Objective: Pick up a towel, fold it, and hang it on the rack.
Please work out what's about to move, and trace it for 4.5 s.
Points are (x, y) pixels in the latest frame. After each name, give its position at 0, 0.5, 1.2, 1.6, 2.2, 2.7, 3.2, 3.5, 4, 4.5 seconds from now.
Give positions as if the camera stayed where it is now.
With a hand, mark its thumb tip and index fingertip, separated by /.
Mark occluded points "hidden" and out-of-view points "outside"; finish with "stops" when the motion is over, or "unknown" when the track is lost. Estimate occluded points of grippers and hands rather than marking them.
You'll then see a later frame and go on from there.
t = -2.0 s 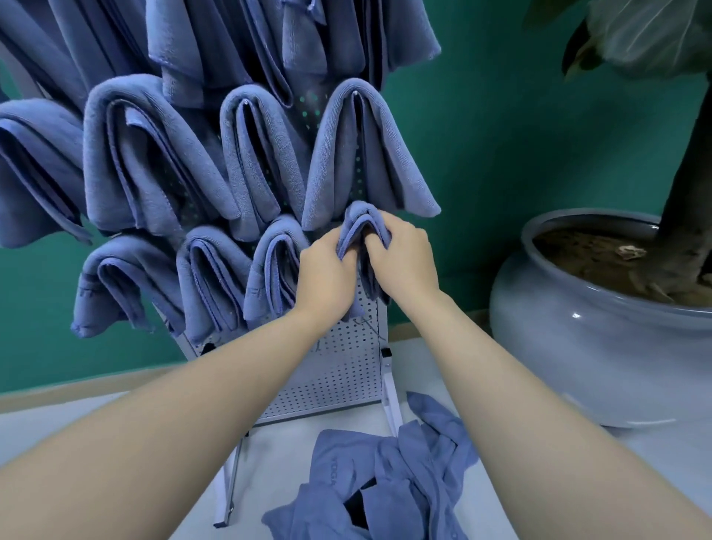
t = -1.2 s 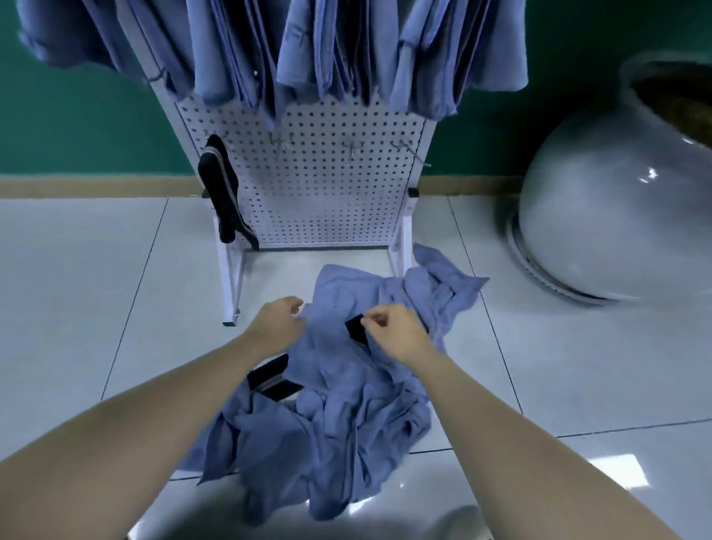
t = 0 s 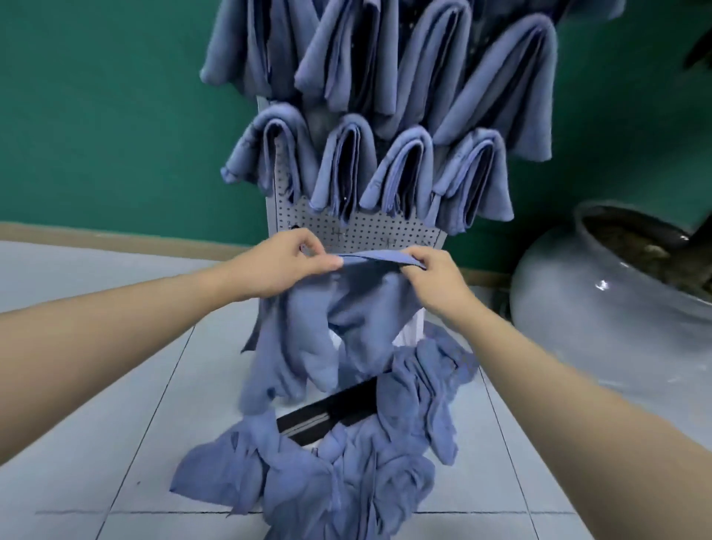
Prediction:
blue towel: (334, 312) (368, 317) (327, 353) (333, 351) (338, 324) (336, 326) (313, 348) (317, 347) (326, 300) (348, 289)
left hand: (340, 258)/(319, 264) (296, 256)/(285, 279) (275, 347)/(273, 347) (300, 358)/(271, 331) (312, 335)/(321, 322) (317, 357)/(306, 355) (334, 313)/(347, 319) (333, 292)/(350, 300) (271, 244)/(278, 245) (261, 227)/(269, 233)
right hand: (408, 267)/(402, 280) (435, 239)/(416, 239) (402, 304)/(423, 314) (361, 321)/(369, 321) (398, 323)/(392, 326) (386, 344)/(401, 329) (334, 325)/(365, 367) (339, 313)/(358, 351) (426, 248)/(405, 265) (476, 220)/(448, 232)

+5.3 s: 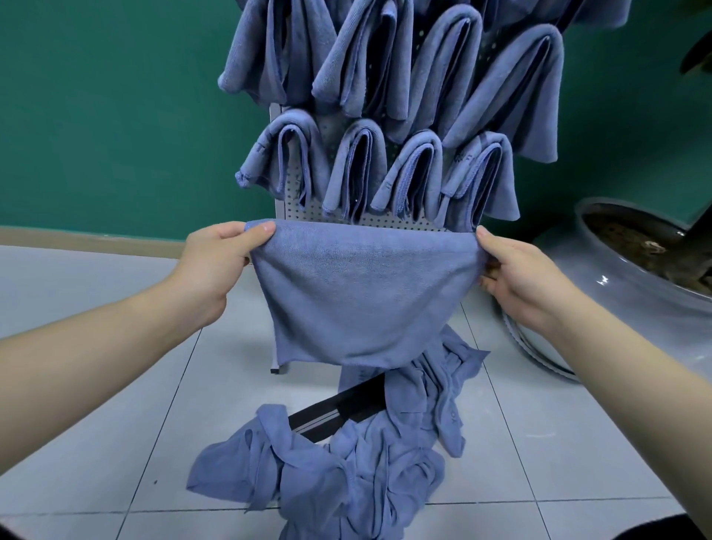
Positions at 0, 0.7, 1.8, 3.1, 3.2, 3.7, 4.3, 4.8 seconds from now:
blue towel: (362, 289) (358, 277) (363, 301) (347, 332) (344, 335) (362, 353) (396, 318) (380, 330)
left hand: (269, 226)/(274, 234) (263, 209)/(277, 206) (265, 247)/(261, 246) (354, 292)/(367, 279) (358, 289)/(362, 279) (322, 323)/(323, 311) (347, 274)/(314, 297) (353, 282)/(354, 263)
right hand: (473, 229)/(455, 242) (474, 224)/(457, 226) (474, 246)/(460, 251) (379, 282)/(359, 285) (373, 280)/(353, 284) (385, 281)/(375, 296) (444, 235)/(436, 255) (404, 247)/(389, 259)

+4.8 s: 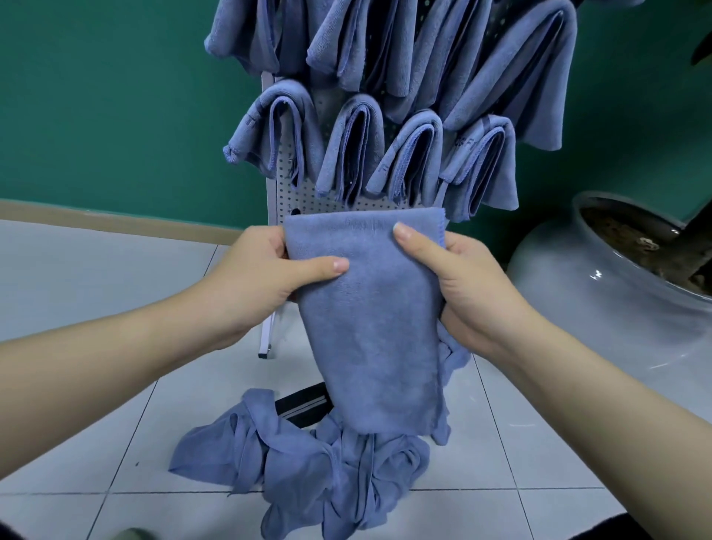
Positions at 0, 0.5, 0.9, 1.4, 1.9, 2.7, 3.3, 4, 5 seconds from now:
blue towel: (370, 317) (339, 303) (338, 316) (329, 309) (354, 293) (356, 280) (382, 251) (402, 227) (332, 304)
left hand: (343, 266)/(346, 246) (331, 268)/(325, 274) (336, 255)/(319, 260) (342, 257)/(321, 262) (349, 271)/(361, 248) (376, 296)/(373, 280) (375, 322)/(373, 307) (371, 317)/(361, 296) (358, 271)/(362, 256)
right hand: (398, 230)/(383, 244) (357, 259)/(369, 295) (371, 243)/(380, 276) (358, 259)/(352, 294) (373, 244)/(354, 269) (384, 200)/(365, 196) (409, 177)/(396, 175) (442, 166)/(425, 163) (364, 286)/(369, 201)

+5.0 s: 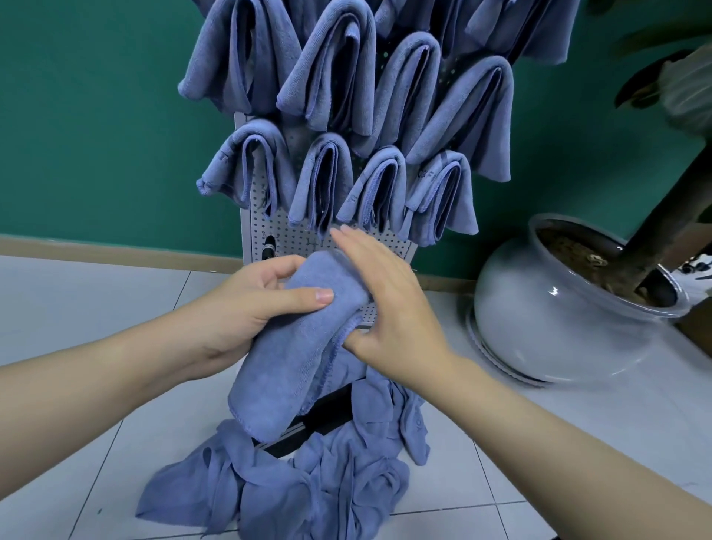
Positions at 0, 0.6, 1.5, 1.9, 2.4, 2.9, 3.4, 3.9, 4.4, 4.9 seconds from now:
blue towel: (303, 334) (291, 284) (247, 189) (252, 200) (259, 219) stops
blue towel: (222, 481) (222, 481) (222, 481) (222, 481) (222, 481) (222, 481) (262, 442) (304, 312) (315, 331) (302, 360)
left hand: (327, 301)/(332, 285) (296, 307)/(288, 281) (228, 198)/(245, 193) (237, 214)/(238, 220) (255, 252)/(261, 244) (237, 445)/(268, 421) (288, 367)/(273, 379) (250, 295)/(240, 292) (285, 316)/(286, 316) (274, 372)/(273, 360)
right hand: (334, 313)/(336, 235) (322, 277)/(316, 241) (281, 202)/(268, 203) (286, 210)/(280, 212) (275, 242)/(272, 245) (275, 444)/(286, 431) (289, 412)/(297, 426) (344, 304)/(382, 309) (382, 293)/(358, 285) (352, 353)/(349, 361)

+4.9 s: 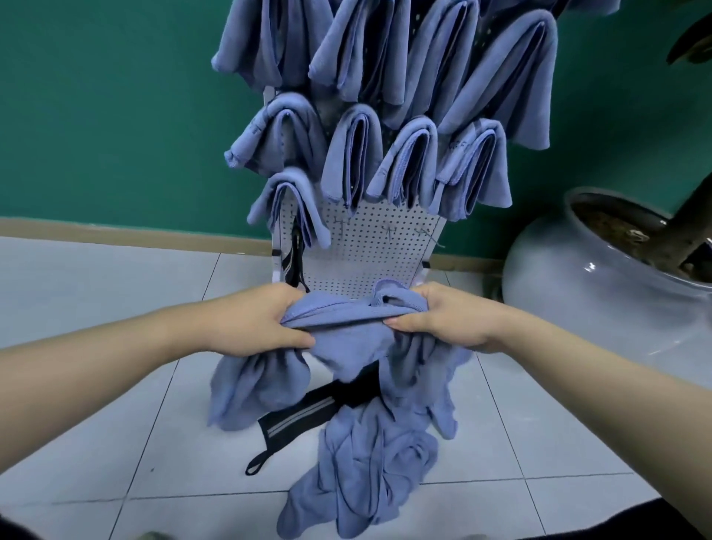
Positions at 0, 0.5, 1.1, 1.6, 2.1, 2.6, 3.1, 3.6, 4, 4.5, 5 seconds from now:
blue towel: (339, 328) (318, 360) (325, 347) (332, 339) (330, 340) (345, 293) (361, 294) (360, 280) (353, 277) (343, 265) (358, 263)
left hand: (312, 340)/(310, 329) (349, 311)/(363, 316) (348, 325)/(344, 319) (347, 298)/(364, 299) (337, 270)/(345, 275) (274, 242)/(271, 245) (264, 239)/(262, 252) (274, 216)/(286, 224) (275, 212)/(283, 208) (260, 202)/(266, 200) (262, 192)/(268, 193)
right hand: (387, 323)/(384, 330) (361, 329)/(362, 321) (360, 311)/(399, 299) (343, 305)/(341, 328) (382, 281)/(403, 312) (437, 247)/(444, 280) (479, 229)/(481, 260) (482, 232)/(474, 257) (474, 233)/(483, 270) (471, 224)/(464, 234) (485, 208)/(478, 208)

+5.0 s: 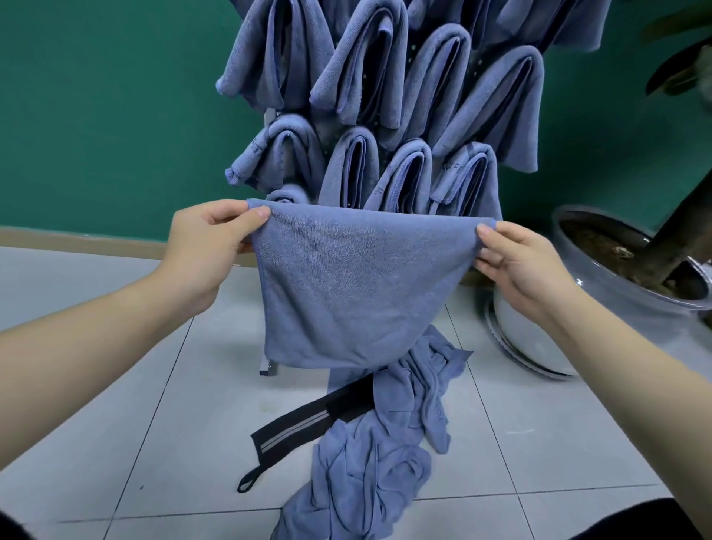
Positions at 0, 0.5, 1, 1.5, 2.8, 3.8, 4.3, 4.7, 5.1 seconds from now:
blue towel: (356, 282) (366, 290) (338, 318) (344, 363) (332, 363) (380, 331) (341, 306) (351, 339) (340, 339)
left hand: (263, 212)/(269, 212) (263, 227)/(264, 218) (263, 260)/(250, 262) (334, 298)/(323, 306) (369, 313)/(354, 274) (334, 275)/(313, 285) (328, 239)/(325, 248) (344, 290)/(337, 278) (345, 286)/(314, 291)
right hand: (478, 228)/(471, 229) (478, 229)/(493, 228) (441, 290)/(449, 296) (373, 304)/(379, 315) (360, 293)/(354, 314) (396, 255)/(405, 266) (399, 256)/(393, 273) (387, 270)/(386, 289) (374, 277)/(372, 307)

